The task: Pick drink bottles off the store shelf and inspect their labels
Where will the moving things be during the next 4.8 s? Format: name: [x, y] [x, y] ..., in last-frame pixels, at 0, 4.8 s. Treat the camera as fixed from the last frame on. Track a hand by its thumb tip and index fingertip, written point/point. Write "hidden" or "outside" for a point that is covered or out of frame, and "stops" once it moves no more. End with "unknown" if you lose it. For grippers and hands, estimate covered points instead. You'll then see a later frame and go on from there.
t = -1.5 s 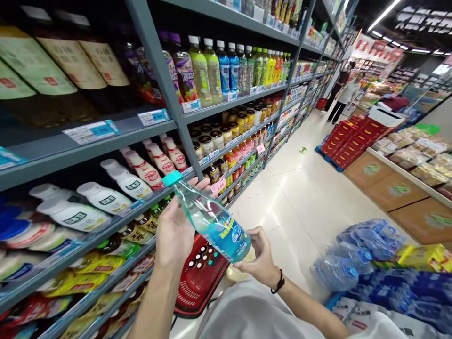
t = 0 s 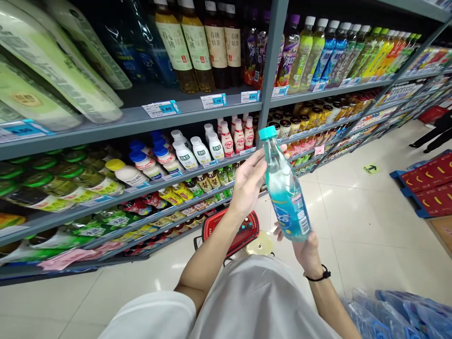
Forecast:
left hand: [267, 162]/[274, 150] [169, 204]/[166, 184]
right hand: [312, 233]/[286, 222] [220, 236]/[218, 241]

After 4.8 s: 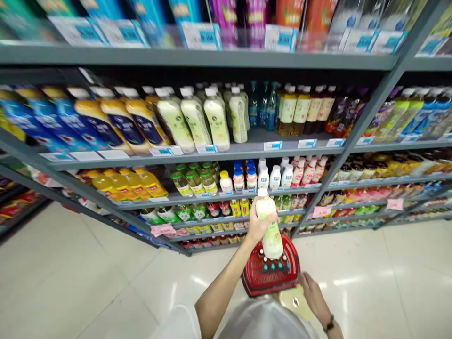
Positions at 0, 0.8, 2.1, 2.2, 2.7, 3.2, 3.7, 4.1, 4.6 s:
pale green milk tea bottle with white cap: [269, 226] [290, 241] [276, 237] [274, 239] [271, 241] [266, 241] [264, 242] [266, 244] [260, 246]
left hand: [278, 214]/[268, 197] [302, 251]/[287, 220] [256, 212]/[268, 207] [255, 212]/[266, 208] [252, 213]/[263, 212] [248, 212]/[257, 213] [248, 212]/[254, 213] [251, 214]/[257, 215] [243, 215]/[247, 217]
right hand: [294, 260]/[287, 264] [283, 276]/[288, 249] [290, 276]/[289, 261] [287, 282]/[297, 259] [284, 285]/[302, 263] unknown

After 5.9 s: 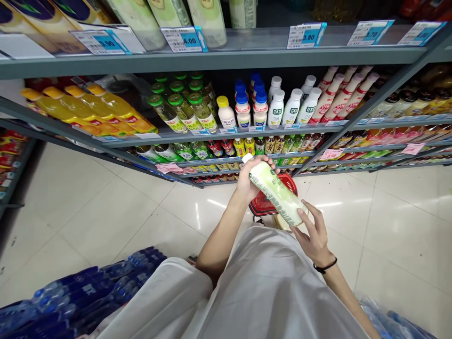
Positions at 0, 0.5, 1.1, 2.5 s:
left hand: [260, 159]/[267, 162] [250, 160]/[252, 161] [249, 157]/[254, 156] [248, 158]/[255, 161]
right hand: [293, 222]/[300, 210] [293, 226]/[286, 199] [284, 224]/[293, 198] [285, 223]/[293, 200]

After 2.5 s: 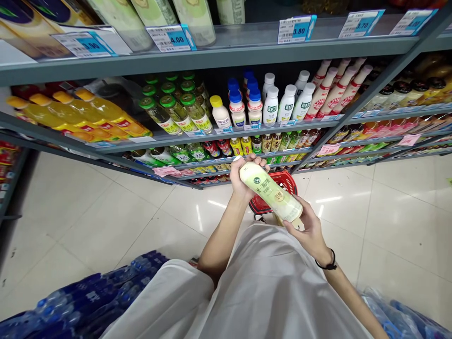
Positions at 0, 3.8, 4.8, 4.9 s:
pale green milk tea bottle with white cap: [195, 19] [195, 19] [249, 31] [277, 102]
left hand: [244, 158]/[251, 160] [233, 36]/[233, 32] outside [339, 28]/outside

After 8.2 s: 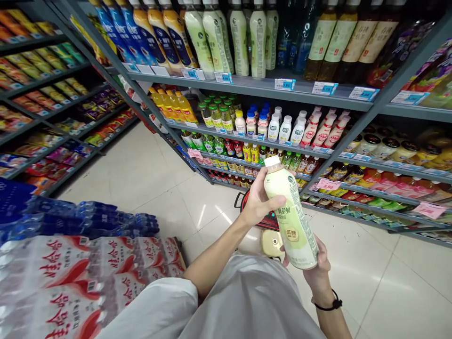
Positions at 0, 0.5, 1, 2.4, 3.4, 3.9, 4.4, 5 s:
pale green milk tea bottle with white cap: [290, 216] [216, 198] [179, 191] [180, 197] [182, 202] [172, 202] [177, 205] [177, 196]
left hand: [287, 200]/[281, 170] [193, 178]/[211, 159] [149, 166]/[176, 158] [151, 168]/[170, 169] [146, 188]/[171, 175] [143, 183]/[175, 161] [151, 186]/[180, 165] [149, 171]/[177, 162]
right hand: [322, 258]/[292, 236] [240, 241]/[233, 220] [190, 230]/[207, 211] [209, 230]/[201, 214] [195, 235]/[203, 224] [169, 247]/[195, 229] [169, 257]/[197, 228] [181, 235]/[205, 216]

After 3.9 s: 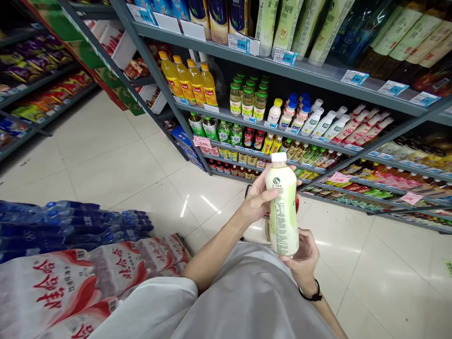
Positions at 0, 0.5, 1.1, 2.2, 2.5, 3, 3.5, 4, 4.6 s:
pale green milk tea bottle with white cap: [282, 207] [283, 210] [279, 200] [271, 198] [268, 197] [269, 199] [280, 202] [304, 200] [360, 203]
left hand: [282, 190]/[288, 161] [273, 192]/[274, 164] [260, 173]/[269, 160] [251, 166]/[265, 166] [250, 163]/[261, 162] [254, 163]/[264, 166] [268, 165]/[275, 168] [298, 168]/[301, 169] [366, 175]/[361, 174]
right hand: [280, 254]/[292, 233] [298, 266]/[286, 230] [290, 241]/[302, 219] [292, 235]/[279, 217] [291, 230]/[275, 222] [275, 239]/[289, 215] [285, 236]/[304, 221] [308, 233]/[328, 223] [364, 240]/[365, 221]

